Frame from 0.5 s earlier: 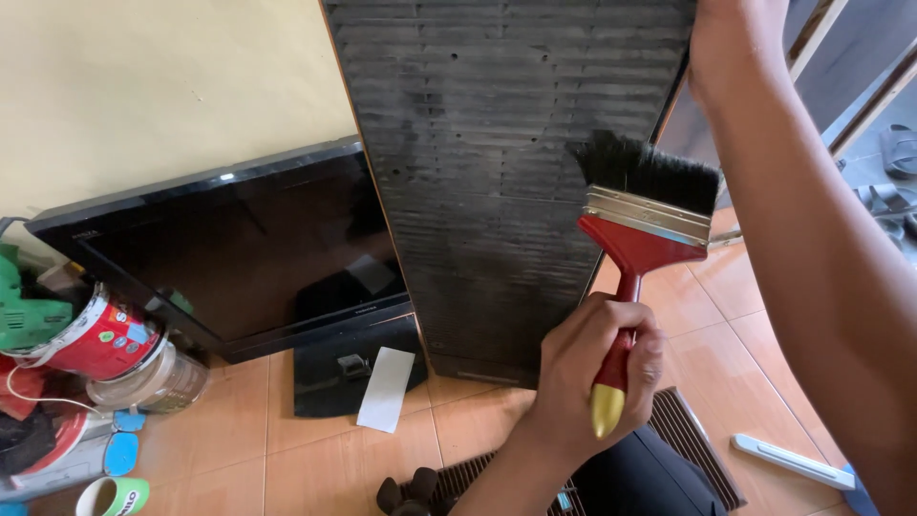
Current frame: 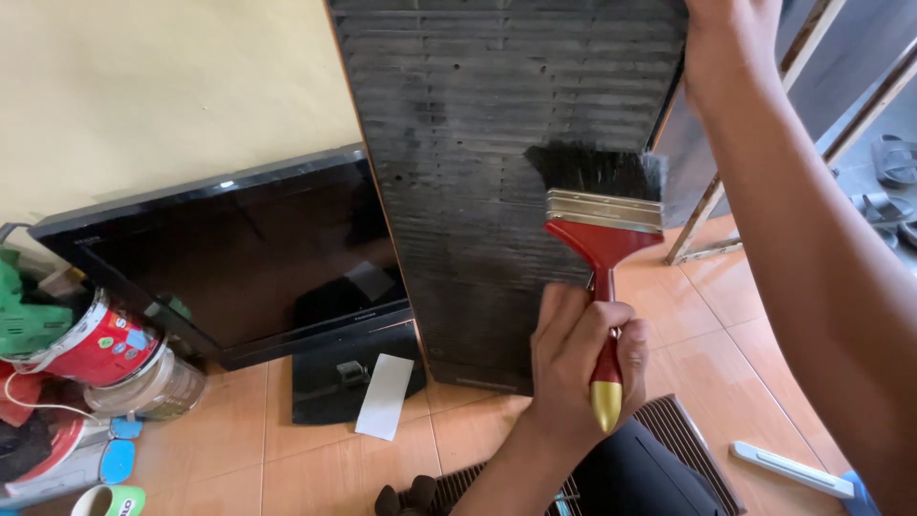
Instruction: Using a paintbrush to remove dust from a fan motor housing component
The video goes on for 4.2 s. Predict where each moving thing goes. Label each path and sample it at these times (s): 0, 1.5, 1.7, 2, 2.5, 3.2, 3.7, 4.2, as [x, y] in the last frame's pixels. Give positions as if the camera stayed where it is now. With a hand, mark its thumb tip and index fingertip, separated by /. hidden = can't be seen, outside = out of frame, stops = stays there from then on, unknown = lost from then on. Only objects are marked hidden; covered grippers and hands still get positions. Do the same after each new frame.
red-handled paintbrush: [603, 247] [599, 240] [593, 240] [597, 242] [603, 246] [618, 281] [555, 265] [532, 261]
left hand: [634, 321]/[632, 326] [619, 316]/[630, 311] [618, 314]/[633, 311] [613, 315]/[625, 316] [615, 322]/[628, 317] [611, 335]/[626, 329] [551, 330]/[575, 323] [525, 324]/[544, 326]

